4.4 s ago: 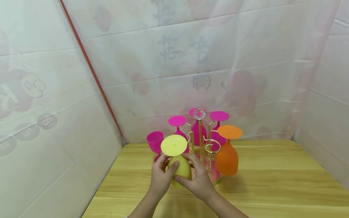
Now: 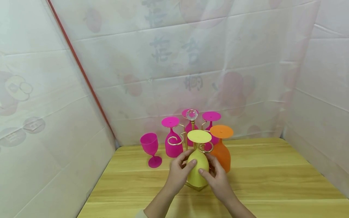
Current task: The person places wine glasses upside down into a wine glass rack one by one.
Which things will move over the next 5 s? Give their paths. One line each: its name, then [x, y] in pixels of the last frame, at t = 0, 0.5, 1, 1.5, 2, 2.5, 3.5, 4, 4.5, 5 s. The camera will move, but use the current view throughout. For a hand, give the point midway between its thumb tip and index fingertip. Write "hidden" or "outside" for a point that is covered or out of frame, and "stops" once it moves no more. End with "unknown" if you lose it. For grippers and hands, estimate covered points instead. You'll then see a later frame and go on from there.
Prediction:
yellow plastic wine glass: [198, 158] [200, 158] [201, 158] [202, 159] [201, 160] [202, 161] [203, 163] stops
left hand: [198, 156] [200, 156] [202, 156] [203, 157] [202, 158] [203, 161] [204, 162] [204, 162] [204, 163] [199, 163]

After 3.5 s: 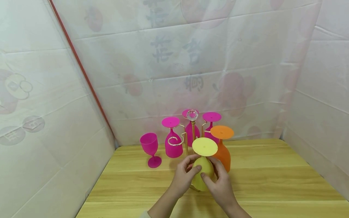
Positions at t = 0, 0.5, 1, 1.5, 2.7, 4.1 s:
left hand: [204, 163] [204, 163] [204, 164] [199, 164] [154, 141] unknown

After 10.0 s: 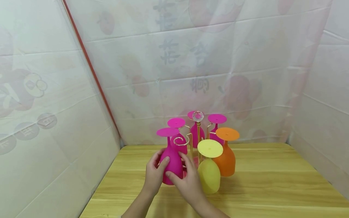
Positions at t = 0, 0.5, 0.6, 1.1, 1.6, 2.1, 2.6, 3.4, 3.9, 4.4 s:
pink plastic wine glass: [171, 157] [173, 155] [174, 154] [177, 154] [179, 154] [179, 155] [178, 156] [179, 158] [180, 158] hidden
left hand: [170, 155] [173, 152] [174, 152] [178, 152] [180, 152] [182, 154] [180, 156] stops
right hand: [174, 163] [177, 159] [177, 159] [180, 159] [181, 159] [181, 162] stops

